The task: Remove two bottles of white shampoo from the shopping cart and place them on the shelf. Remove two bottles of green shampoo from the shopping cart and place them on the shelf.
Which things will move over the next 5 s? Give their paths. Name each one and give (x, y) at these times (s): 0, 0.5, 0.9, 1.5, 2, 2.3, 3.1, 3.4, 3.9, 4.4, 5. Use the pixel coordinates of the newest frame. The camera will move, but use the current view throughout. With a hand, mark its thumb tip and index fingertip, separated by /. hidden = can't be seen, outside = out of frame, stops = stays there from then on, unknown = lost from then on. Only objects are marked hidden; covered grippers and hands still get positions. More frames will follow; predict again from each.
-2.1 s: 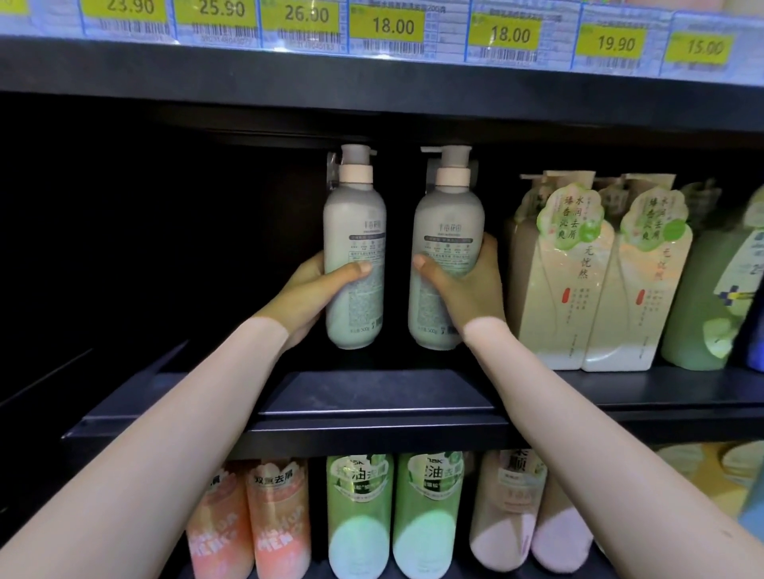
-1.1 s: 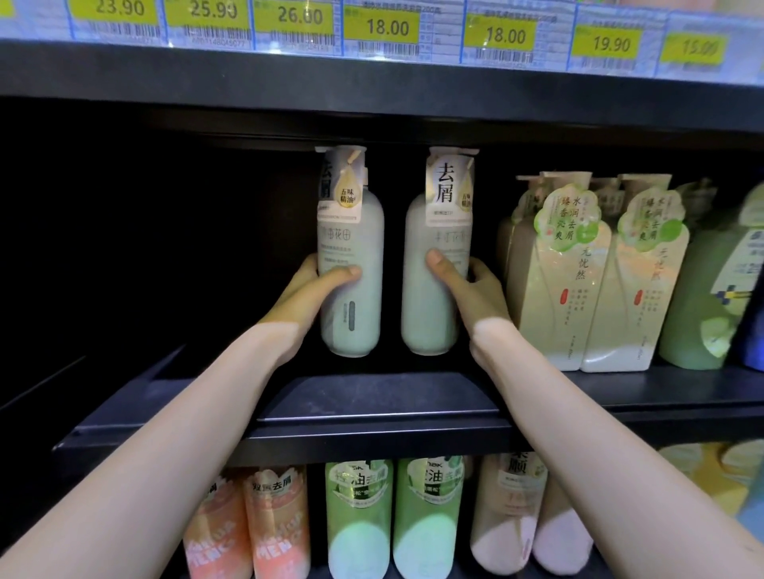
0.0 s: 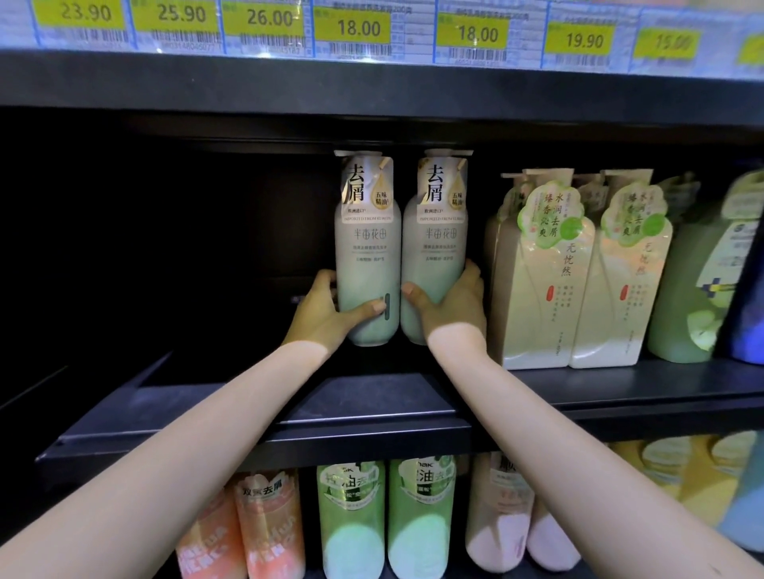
left hand: (383, 305)/(352, 279) (384, 308)/(361, 273) (384, 307)/(363, 280) (367, 367)/(338, 346) outside outside outside outside outside outside outside
right hand: (404, 284)/(458, 262) (415, 281)/(471, 261) (415, 285)/(473, 263) (427, 348)/(439, 330) outside unknown

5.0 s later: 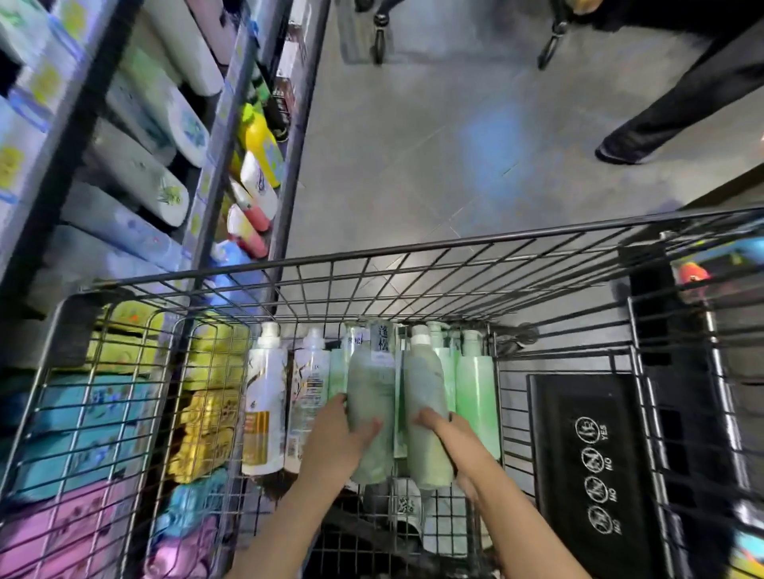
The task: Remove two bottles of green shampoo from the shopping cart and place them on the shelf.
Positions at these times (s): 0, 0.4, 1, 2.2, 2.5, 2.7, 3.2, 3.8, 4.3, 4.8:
sage green pump shampoo bottle: (371, 406) (370, 399) (349, 497) hidden hidden hidden hidden hidden hidden hidden
sage green pump shampoo bottle: (426, 408) (470, 428) (576, 575) hidden hidden hidden hidden hidden hidden hidden
left hand: (382, 416)/(363, 403) (399, 418)/(360, 404) (371, 510)/(342, 473) unknown
right hand: (408, 421)/(417, 419) (445, 448)/(453, 432) outside/(543, 535) unknown

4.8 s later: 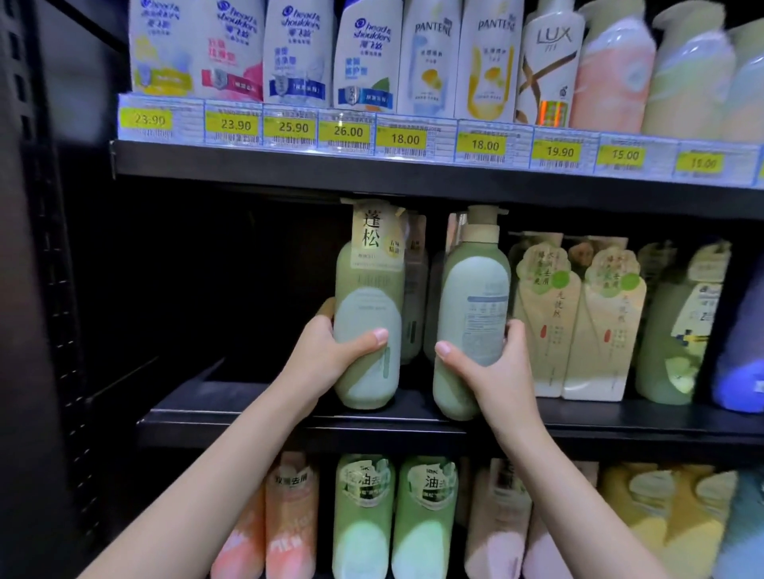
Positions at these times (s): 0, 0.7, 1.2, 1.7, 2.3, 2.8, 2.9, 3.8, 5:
sage green pump shampoo bottle: (369, 313) (380, 307) (380, 306) (386, 307) (401, 303) (401, 302) (402, 301) (404, 298) hidden
sage green pump shampoo bottle: (470, 320) (468, 315) (463, 312) (465, 310) (465, 306) (467, 306) (467, 305) (467, 302) hidden
left hand: (386, 335)/(368, 315) (388, 340)/(373, 318) (391, 342)/(366, 318) (396, 349)/(370, 323) (410, 353)/(380, 327) (406, 363)/(379, 336) (406, 364)/(379, 337) (396, 381)/(363, 370) unknown
right hand: (433, 348)/(475, 326) (431, 361)/(477, 326) (439, 359)/(476, 335) (431, 360)/(486, 334) (436, 352)/(489, 331) (440, 357)/(490, 341) (441, 356)/(489, 342) (447, 365)/(480, 371) unknown

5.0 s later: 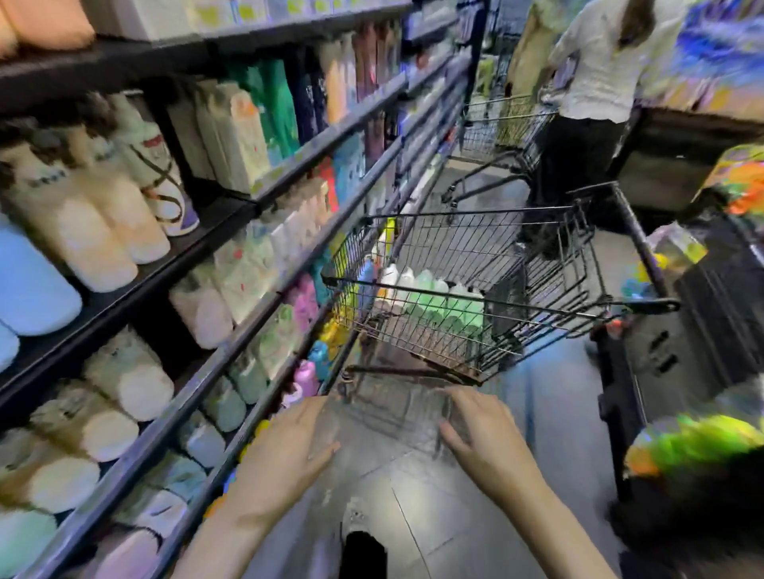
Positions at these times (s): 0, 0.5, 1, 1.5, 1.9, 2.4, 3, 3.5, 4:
bright green pump shampoo bottle: (457, 306) (457, 306) (457, 306) (457, 306) (458, 303) (457, 304) (457, 309) (438, 295) (430, 296)
left hand: (342, 439)/(332, 391) (406, 275)/(399, 253) (434, 259)/(431, 254) (460, 292)/(452, 291) (469, 300)/(449, 294) (468, 301)/(447, 289) (467, 308)/(446, 294) (450, 288)/(438, 284) (440, 289)/(429, 284)
right hand: (435, 415)/(436, 383) (461, 287)/(467, 276) (471, 276)/(479, 273) (476, 305)/(482, 301) (482, 298)/(486, 291) (487, 295)/(489, 289) (486, 284)/(487, 284) (465, 300)/(482, 293) (458, 313)/(474, 312)

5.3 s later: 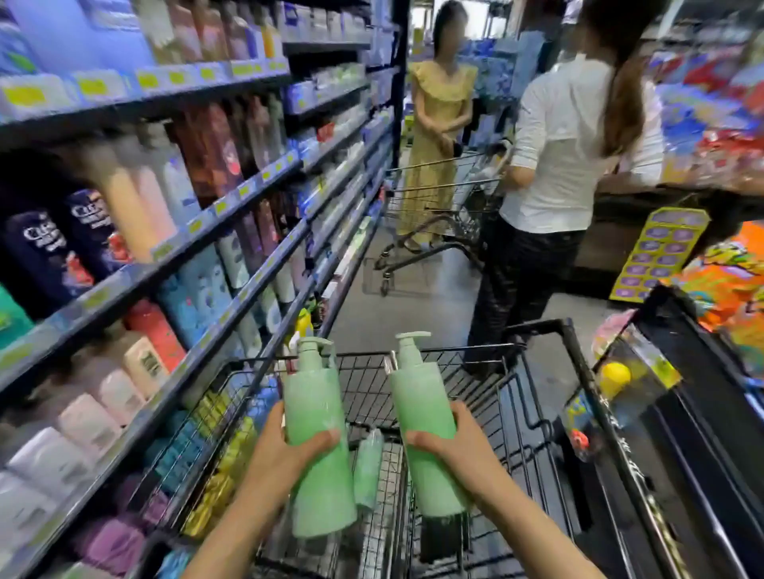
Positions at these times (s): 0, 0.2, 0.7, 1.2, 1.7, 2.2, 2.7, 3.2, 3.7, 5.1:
bright green pump shampoo bottle: (318, 442) outside hidden hidden hidden hidden hidden hidden hidden hidden
bright green pump shampoo bottle: (427, 430) (380, 502) hidden hidden hidden hidden hidden hidden hidden hidden
left hand: (350, 447)/(311, 402) (279, 563)/(225, 522) unknown
right hand: (404, 443)/(428, 412) (358, 521)/(380, 466) unknown

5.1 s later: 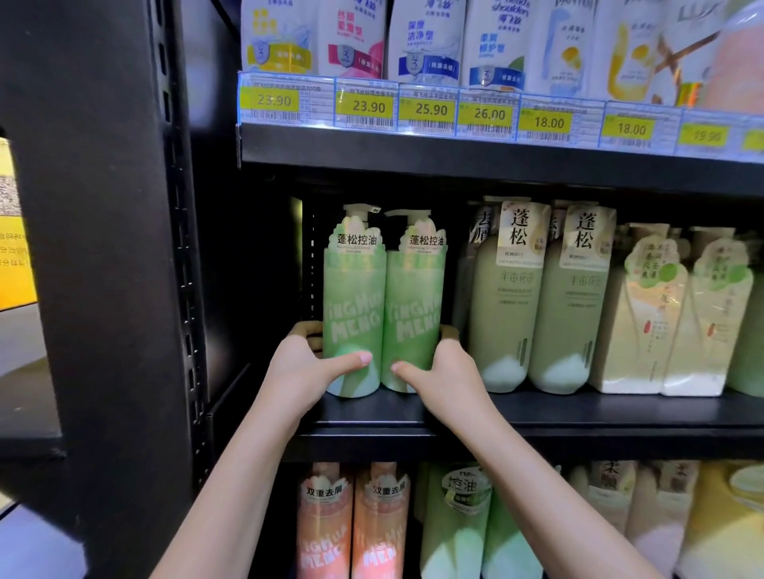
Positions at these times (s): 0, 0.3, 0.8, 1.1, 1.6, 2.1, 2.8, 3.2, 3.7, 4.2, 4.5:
bright green pump shampoo bottle: (353, 310) (360, 303) (372, 300) (374, 299) (377, 297) (377, 297) hidden hidden hidden hidden hidden
bright green pump shampoo bottle: (413, 310) (414, 303) (424, 299) (425, 298) (427, 295) (427, 295) hidden hidden hidden hidden hidden
left hand: (371, 358)/(338, 329) (374, 349)/(346, 329) (389, 345)/(354, 324) (388, 354)/(347, 339) (372, 372)/(341, 372) (553, 455)/(527, 397) outside outside outside outside outside
right hand: (393, 362)/(422, 352) (396, 350)/(433, 330) (409, 345)/(447, 331) (415, 353)/(445, 336) (400, 361)/(414, 366) (608, 478)/(599, 414) unknown

